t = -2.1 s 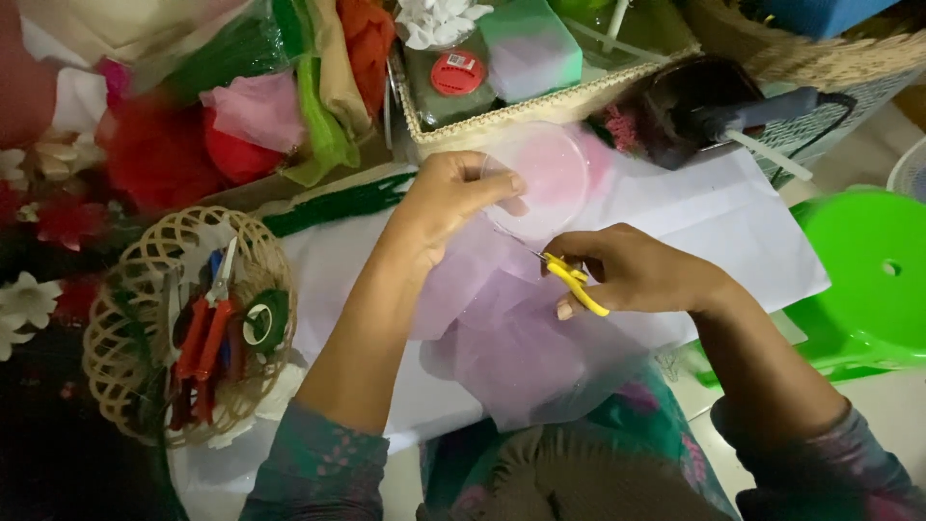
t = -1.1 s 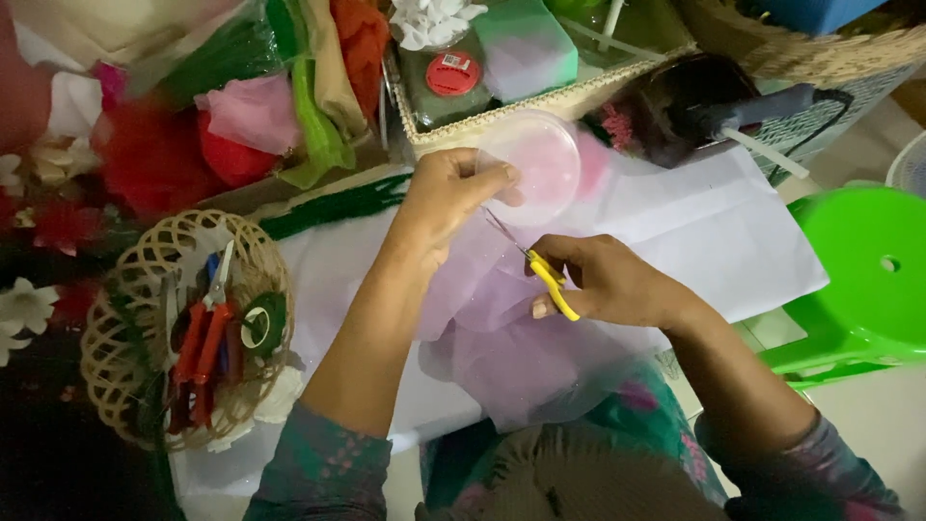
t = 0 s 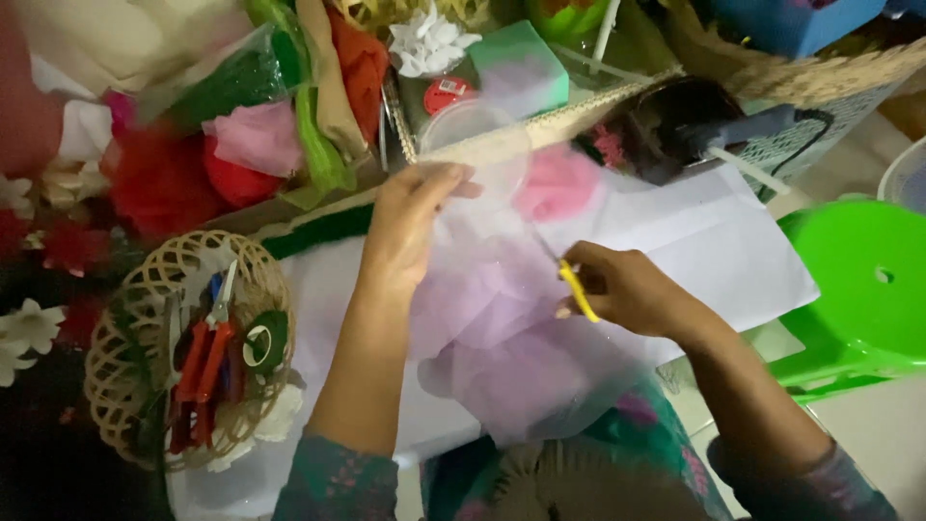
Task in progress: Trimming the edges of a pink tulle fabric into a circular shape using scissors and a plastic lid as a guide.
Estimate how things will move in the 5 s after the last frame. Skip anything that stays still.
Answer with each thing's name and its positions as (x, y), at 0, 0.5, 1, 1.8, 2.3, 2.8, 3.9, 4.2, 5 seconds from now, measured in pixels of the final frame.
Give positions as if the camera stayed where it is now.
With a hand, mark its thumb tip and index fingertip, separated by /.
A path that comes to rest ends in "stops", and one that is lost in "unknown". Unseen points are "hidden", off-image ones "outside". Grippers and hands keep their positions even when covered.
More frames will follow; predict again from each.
yellow-handled scissors: (569, 276) (527, 301) (512, 302) (510, 300) (510, 300) (510, 300) (510, 300) (508, 300) (590, 281)
clear round plastic lid: (473, 155) (452, 173) (444, 194) (459, 206) (462, 204) (462, 203) (434, 198) (436, 199) (442, 212)
sheer lilac tulle circle: (473, 158) (452, 177) (447, 195) (462, 207) (469, 203) (480, 97) (509, 87) stops
left hand: (466, 168)/(464, 169) (441, 192)/(447, 190) (442, 207)/(441, 205) (462, 216)/(450, 213) (458, 210)/(455, 215) (454, 208)/(458, 214) (422, 201)/(428, 206) (424, 201)/(430, 204) (433, 215)/(437, 220)
right hand: (567, 307)/(562, 274) (533, 306)/(528, 283) (526, 310)/(518, 278) (499, 217)/(509, 189) (483, 172)/(489, 170) (480, 84)/(469, 70) (513, 189)/(513, 178) (523, 313)/(515, 289) (616, 292)/(607, 257)

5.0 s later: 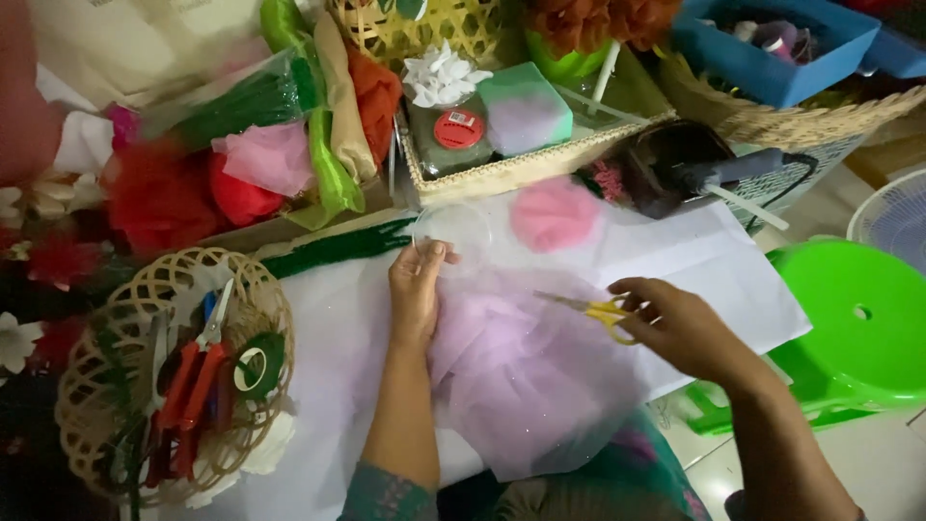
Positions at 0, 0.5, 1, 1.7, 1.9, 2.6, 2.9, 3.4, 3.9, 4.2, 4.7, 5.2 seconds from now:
yellow-handled scissors: (599, 311) (652, 283) (625, 292) (547, 282) (563, 287) (631, 280) (655, 297) stops
clear round plastic lid: (453, 239) (464, 249) (446, 248) (485, 317) (441, 283) (417, 246) (457, 261) (499, 269) (558, 228) (597, 228) (582, 264) (599, 140)
large lilac-pink tulle fabric: (521, 365) (521, 365) (521, 365) (521, 365) (521, 365) (521, 365) (521, 365) (521, 365) (500, 354) (503, 350) (517, 359) (519, 326)
left hand: (444, 241)/(447, 246) (456, 258)/(460, 263) (432, 259)/(442, 264) (476, 311)/(477, 309) (428, 282)/(435, 291) (406, 257)/(416, 257) (446, 265)/(451, 269) (468, 299)/(452, 253) (429, 267)/(437, 260) (412, 262)/(423, 254) (488, 268)/(532, 252) (434, 285)/(454, 239)
right hand: (623, 323)/(613, 288) (668, 303)/(674, 282) (646, 309)/(637, 285) (572, 299)/(559, 260) (586, 315)/(584, 271) (644, 313)/(660, 276) (556, 281)/(561, 242) (524, 275)/(521, 279) (590, 255)/(582, 258) (617, 247)/(630, 224) (539, 280)/(507, 256) (582, 184)/(594, 161)

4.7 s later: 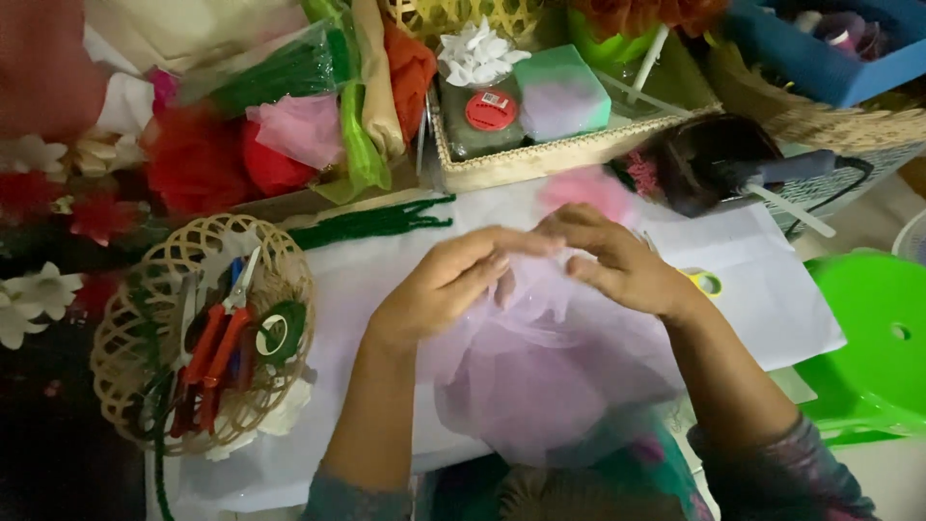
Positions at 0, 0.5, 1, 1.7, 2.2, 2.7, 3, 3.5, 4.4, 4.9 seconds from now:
clear round plastic lid: (608, 256) (638, 127) (619, 125) (533, 164) (541, 212) (546, 216) (588, 209) (546, 252) (554, 274) (546, 290)
large lilac-pink tulle fabric: (532, 347) (539, 321) (520, 334) (550, 348) (538, 338) (532, 326) (527, 332) (521, 359) (544, 370) (543, 374)
left hand: (511, 252)/(558, 239) (454, 266)/(479, 221) (344, 200)/(367, 206) (514, 237)/(492, 243) (438, 217)/(477, 170) (466, 228)/(488, 195) (467, 277)/(483, 253) (493, 267)/(525, 235) (503, 320)/(525, 254) (522, 308)/(518, 274)
right hand: (562, 269)/(531, 243) (615, 173)/(630, 149) (603, 166)/(629, 151) (525, 196)/(540, 183) (559, 220)/(535, 222) (567, 221)/(575, 226) (590, 213)/(601, 197) (569, 253)/(556, 238) (597, 251)/(575, 262) (575, 283)/(571, 264)

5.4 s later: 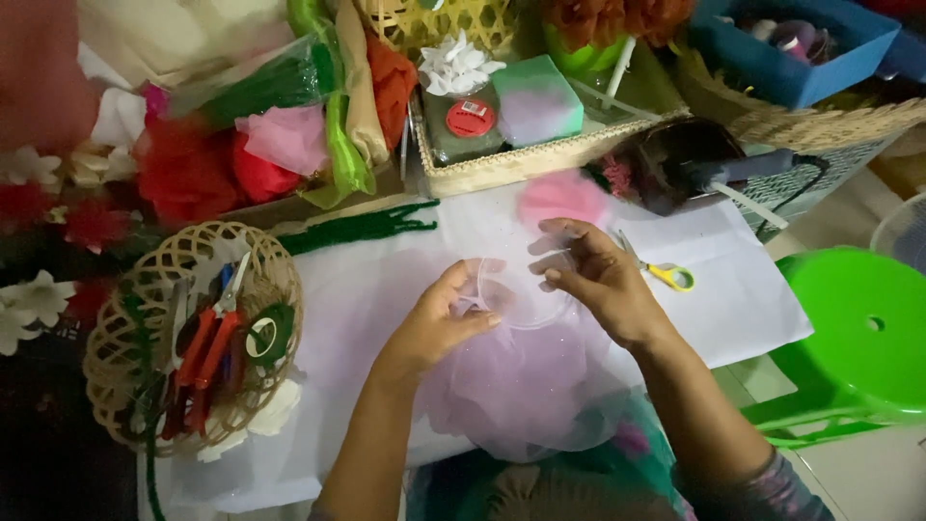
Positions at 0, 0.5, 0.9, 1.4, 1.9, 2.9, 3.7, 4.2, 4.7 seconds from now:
clear round plastic lid: (524, 281) (528, 281) (525, 258) (522, 265) (527, 267) (521, 282) (523, 279) stops
left hand: (496, 324)/(497, 268) (462, 269)/(483, 245) (506, 267)/(504, 251) (499, 275)/(497, 252) (466, 247)/(479, 240) (464, 239)/(470, 248) (465, 250)/(483, 252) (470, 253)/(495, 254) (471, 269)/(489, 278)
right hand: (546, 275)/(546, 225) (555, 270)/(560, 206) (561, 257)/(568, 184) (578, 272)/(591, 193) (581, 272)/(592, 197) (572, 268)/(577, 209) (572, 261)/(576, 208) stops

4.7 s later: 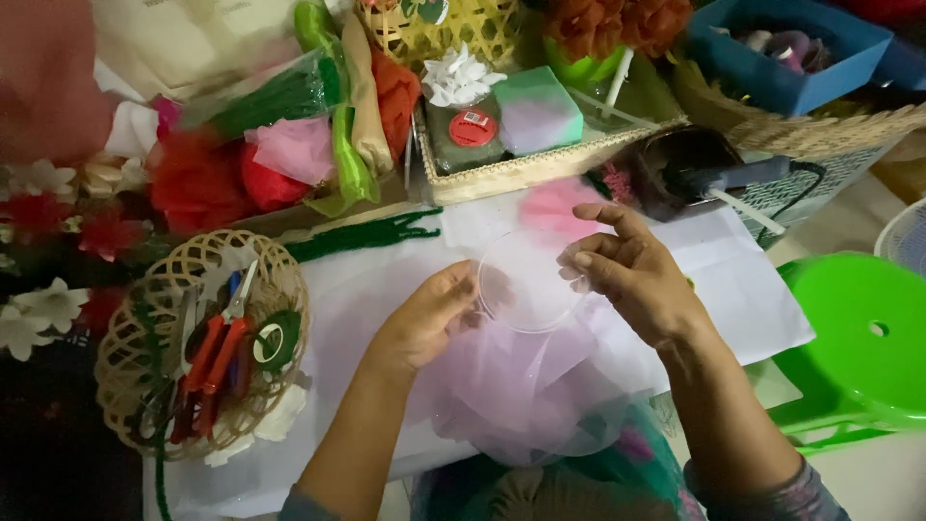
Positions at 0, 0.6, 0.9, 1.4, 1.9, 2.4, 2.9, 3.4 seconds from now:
yellow-handled scissors: (684, 282) (684, 282) (684, 282) (648, 286) (646, 285) (667, 283) (646, 300) (630, 300)
clear round plastic lid: (528, 281) (516, 270) (508, 268) (506, 271) (506, 275) (515, 287) (523, 307) (527, 309)
left hand: (475, 276)/(493, 284) (486, 277)/(493, 272) (472, 274)/(481, 269) (478, 281)/(486, 277) (481, 287)/(488, 283) (489, 299)/(499, 299) (493, 311)/(503, 314) (499, 311)/(507, 314)
right hand: (577, 262)/(580, 212) (603, 242)/(604, 204) (650, 281)/(661, 260) (669, 310)/(675, 275) (647, 310)/(660, 289) (678, 305)/(667, 287) (653, 342)/(625, 330) (636, 340)/(604, 330)

